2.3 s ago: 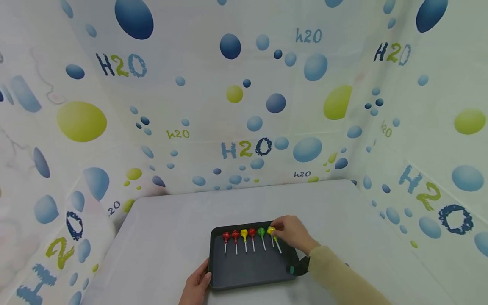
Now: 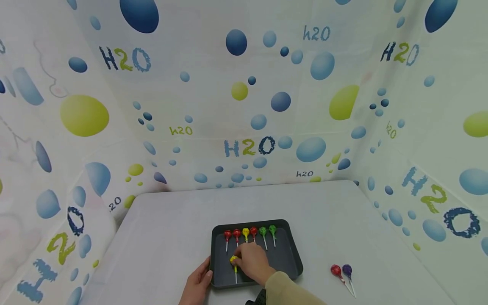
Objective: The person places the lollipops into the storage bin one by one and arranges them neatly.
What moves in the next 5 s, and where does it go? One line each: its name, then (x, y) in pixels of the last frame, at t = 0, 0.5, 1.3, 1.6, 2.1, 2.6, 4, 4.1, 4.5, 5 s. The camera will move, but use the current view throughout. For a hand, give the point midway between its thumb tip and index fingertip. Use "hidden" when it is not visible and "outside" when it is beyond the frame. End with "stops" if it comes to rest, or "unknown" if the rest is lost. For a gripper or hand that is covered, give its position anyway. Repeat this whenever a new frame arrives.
purple lollipop: (348, 273) (348, 273) (348, 273) (348, 271) (349, 270) (337, 243) (248, 258) stops
right hand: (228, 260) (262, 240) (345, 261) (339, 267) (340, 265) (328, 241) (241, 257) stops

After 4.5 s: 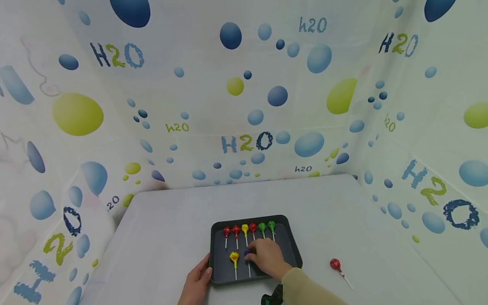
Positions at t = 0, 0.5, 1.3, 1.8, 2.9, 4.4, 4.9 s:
red lollipop: (336, 266) (336, 266) (336, 266) hidden (337, 266) (290, 241) (288, 238)
right hand: (240, 254) (240, 253) (253, 242) (294, 231) (328, 261) (282, 240) (279, 237)

